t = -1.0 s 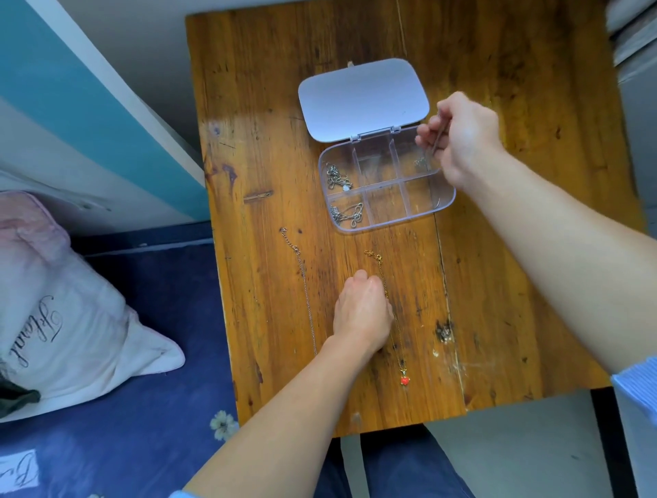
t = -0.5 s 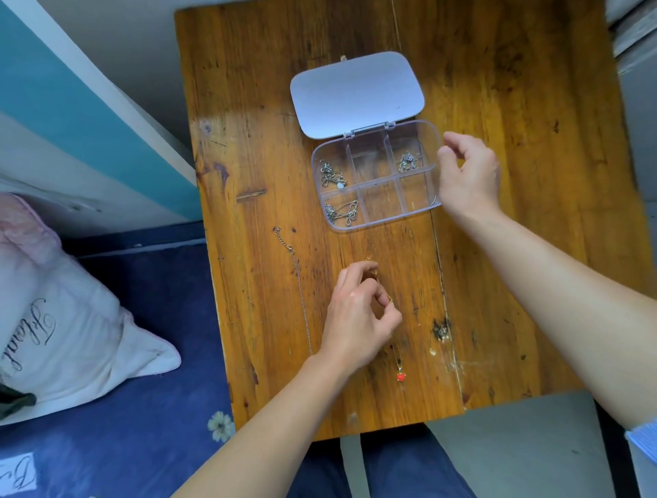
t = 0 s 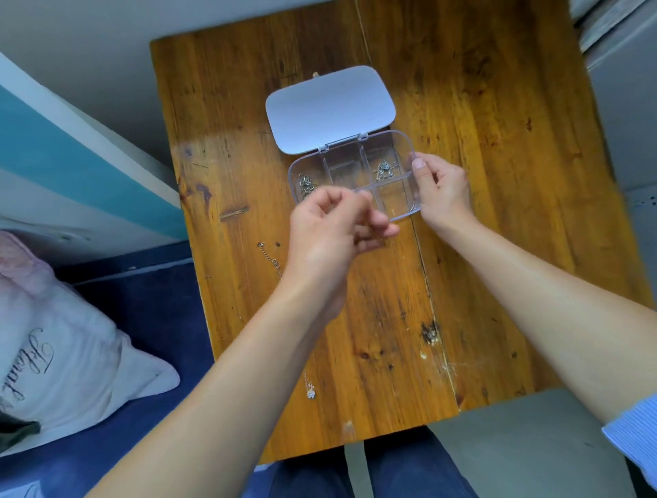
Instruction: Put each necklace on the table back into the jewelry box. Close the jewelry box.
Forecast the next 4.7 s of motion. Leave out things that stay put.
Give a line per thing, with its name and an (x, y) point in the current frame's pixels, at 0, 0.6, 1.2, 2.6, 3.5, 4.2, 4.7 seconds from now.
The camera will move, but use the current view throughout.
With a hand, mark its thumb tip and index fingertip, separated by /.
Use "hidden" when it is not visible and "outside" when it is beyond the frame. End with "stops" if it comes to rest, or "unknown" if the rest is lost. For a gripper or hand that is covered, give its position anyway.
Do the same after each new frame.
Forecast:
thin necklace with white pendant: (277, 267) (277, 267) (277, 267) (336, 320) (516, 272) outside outside
clear jewelry box with white lid: (351, 173) (351, 173) (351, 173) (351, 173) (351, 173) (351, 173) (579, 222)
left hand: (366, 197)/(363, 202) (363, 186)/(364, 188) (323, 214)/(316, 226) (271, 216)/(274, 210) (492, 189)/(498, 191) (601, 197)/(587, 201) (551, 204)/(537, 205)
right hand: (419, 160)/(414, 155) (421, 155)/(415, 147) (505, 191)/(503, 180) (371, 346)/(372, 344) (523, 349)/(539, 358) (653, 288)/(653, 289) outside

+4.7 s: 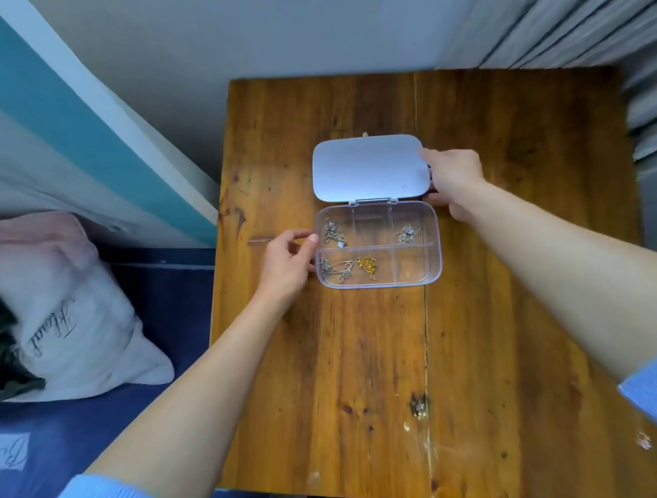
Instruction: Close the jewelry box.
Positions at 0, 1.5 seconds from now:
clear jewelry box with white lid: (377, 234) (188, 245)
left hand: (312, 235)/(312, 235) (96, 252)/(68, 241)
right hand: (424, 150)/(427, 155) (200, 267)/(166, 233)

